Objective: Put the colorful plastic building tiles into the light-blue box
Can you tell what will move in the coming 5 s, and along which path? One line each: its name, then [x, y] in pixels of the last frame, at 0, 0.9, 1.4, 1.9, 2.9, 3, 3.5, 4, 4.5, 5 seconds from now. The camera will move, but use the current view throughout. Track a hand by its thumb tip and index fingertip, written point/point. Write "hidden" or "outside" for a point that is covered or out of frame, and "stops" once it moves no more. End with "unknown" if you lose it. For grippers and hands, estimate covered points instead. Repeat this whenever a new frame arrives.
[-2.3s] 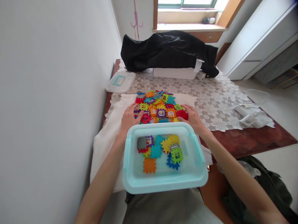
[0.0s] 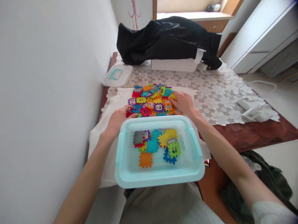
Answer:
bunch of blue and red tiles: [133, 111] [122, 101] [138, 130] [146, 147] stops
bunch of yellow and red tiles: [174, 97] [188, 99] [169, 130] [166, 149] stops
bunch of purple, orange and red tiles: hidden hidden hidden hidden [132, 105] [132, 104] [131, 104] [132, 103] [132, 104] [125, 96]
bunch of orange and green tiles: hidden hidden hidden hidden [172, 102] [172, 102] [174, 100] [174, 100] [173, 99] [175, 93]
left hand: [138, 115]/[134, 109] [127, 103]/[117, 92] [135, 118]/[141, 117] [142, 108]/[138, 96] [133, 98]/[132, 95] [136, 101]/[133, 96] [137, 105]/[134, 97] [137, 103]/[133, 97] [138, 105]/[134, 100] [131, 94]/[124, 91]
right hand: [170, 98]/[173, 97] [184, 90]/[179, 89] [168, 132]/[159, 122] [162, 103]/[164, 93] [173, 94]/[173, 94] [173, 94]/[174, 93] [168, 98]/[169, 92] [169, 99]/[171, 95] [171, 97]/[171, 94] [177, 89]/[177, 88]

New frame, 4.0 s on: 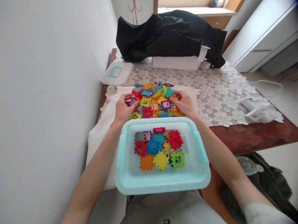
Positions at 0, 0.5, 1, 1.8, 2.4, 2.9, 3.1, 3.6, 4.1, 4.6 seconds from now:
bunch of purple, orange and red tiles: [132, 103] [133, 103] [126, 95] [141, 119] [139, 121] [143, 139] stops
bunch of orange and green tiles: [176, 99] [175, 99] [177, 93] [177, 123] [164, 138] stops
bunch of green and red tiles: hidden hidden hidden hidden hidden hidden [142, 103] [142, 104] [139, 101] [139, 97]
left hand: [138, 102]/[133, 96] [139, 104]/[135, 99] [132, 93]/[124, 90] [145, 122]/[146, 116] [142, 128]/[147, 115] [141, 104]/[146, 102] [144, 105]/[142, 99] [145, 109]/[144, 104] [142, 104]/[139, 102] [138, 100]/[136, 99]
right hand: [171, 98]/[173, 95] [174, 96]/[174, 93] [180, 88]/[180, 87] [177, 123]/[175, 118] [176, 92]/[170, 98] [164, 103]/[166, 94] [166, 101]/[167, 94] [168, 101]/[167, 98] [167, 100]/[165, 98] [174, 95]/[171, 93]

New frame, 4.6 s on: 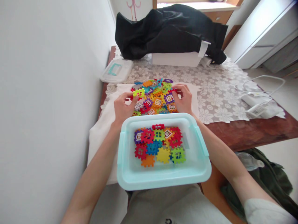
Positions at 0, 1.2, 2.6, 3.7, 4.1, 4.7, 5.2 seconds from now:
bunch of green and red tiles: [138, 94] [143, 130] [143, 151] stops
bunch of red and gray tiles: hidden hidden [139, 101] [123, 88] [136, 108] [144, 129] [144, 129]
bunch of yellow, red and purple tiles: [171, 97] [168, 100] [172, 96] [178, 89] [177, 89] [183, 103] [166, 130]
left hand: [138, 96]/[135, 96] [143, 119]/[145, 119] [139, 101]/[143, 95] [129, 90]/[123, 89] [137, 111]/[135, 107] [145, 124]/[148, 121] [147, 118]/[141, 116]
right hand: [173, 91]/[171, 89] [161, 103]/[161, 98] [173, 95]/[167, 93] [175, 91]/[176, 83] [176, 86]/[178, 82] [182, 103]/[178, 90] [182, 99]/[168, 101]

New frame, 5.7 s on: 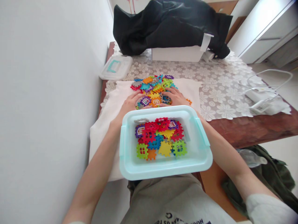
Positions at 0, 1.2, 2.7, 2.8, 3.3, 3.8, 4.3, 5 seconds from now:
bunch of purple and blue tiles: [145, 101] [143, 104] [141, 101] [139, 101] [139, 100] [139, 98] [136, 98] [135, 94]
bunch of blue and gray tiles: [166, 99] [168, 101] [167, 99] [169, 97] [170, 92] [171, 91] [171, 92] [179, 102]
left hand: [148, 107]/[146, 96] [146, 112]/[148, 103] [146, 102]/[144, 99] [146, 101]/[144, 99] [139, 92]/[140, 98] [142, 100]/[140, 97] [140, 102]/[138, 94] [138, 96]/[131, 90]
right hand: [159, 106]/[161, 94] [160, 101]/[162, 102] [167, 94]/[166, 94] [168, 92]/[168, 92] [173, 85]/[173, 85] [174, 84]/[174, 84] [175, 84]/[175, 83] [182, 97]/[178, 95]

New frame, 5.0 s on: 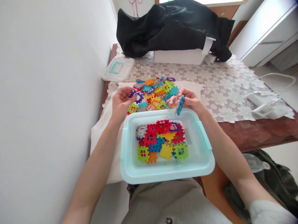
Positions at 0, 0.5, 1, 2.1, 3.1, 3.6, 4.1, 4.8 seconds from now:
bunch of purple and blue tiles: [136, 96] [139, 103] [139, 104] [127, 100] [163, 161] stops
bunch of blue and gray tiles: [180, 105] [180, 146] stops
bunch of turquoise and gray tiles: hidden hidden hidden hidden [144, 106] [141, 105] [141, 104] [135, 95]
bunch of green and gray tiles: hidden hidden hidden hidden [165, 104] [165, 104] [166, 106] [171, 96]
left hand: [140, 97]/[132, 91] [138, 104]/[137, 96] [141, 101]/[138, 97] [128, 97]/[124, 97] [144, 103]/[145, 99] [146, 109]/[143, 102] [145, 106]/[143, 101] [132, 89]/[128, 93]
right hand: [184, 100]/[179, 97] [192, 103]/[175, 106] [180, 82]/[176, 89] [172, 90]/[171, 94] [162, 105]/[159, 101] [161, 106]/[161, 104] [164, 100]/[165, 100] [174, 87]/[171, 92]

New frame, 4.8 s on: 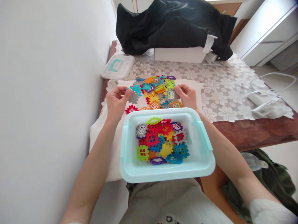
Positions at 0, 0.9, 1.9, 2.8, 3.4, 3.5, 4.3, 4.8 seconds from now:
bunch of turquoise and gray tiles: [135, 93] [143, 129] stops
bunch of green and gray tiles: [171, 95] [178, 128] stops
bunch of orange and red tiles: hidden hidden [136, 106] [138, 108] [138, 98] [136, 95] [135, 96] [143, 102]
bunch of gray, blue and orange tiles: hidden hidden [171, 102] [171, 103] [172, 93] [174, 90] [184, 84] [188, 94]
left hand: [132, 87]/[128, 92] [141, 99]/[145, 112] [142, 104]/[141, 104] [143, 113]/[141, 109] [141, 96]/[136, 95] [138, 94]/[132, 93] [135, 95]/[130, 88] [144, 103]/[136, 95]
right hand: [175, 85]/[171, 91] [176, 87]/[168, 97] [167, 100]/[169, 97] [167, 106]/[166, 102] [171, 90]/[172, 90] [173, 87]/[174, 87] [189, 76]/[179, 81] [186, 90]/[179, 86]

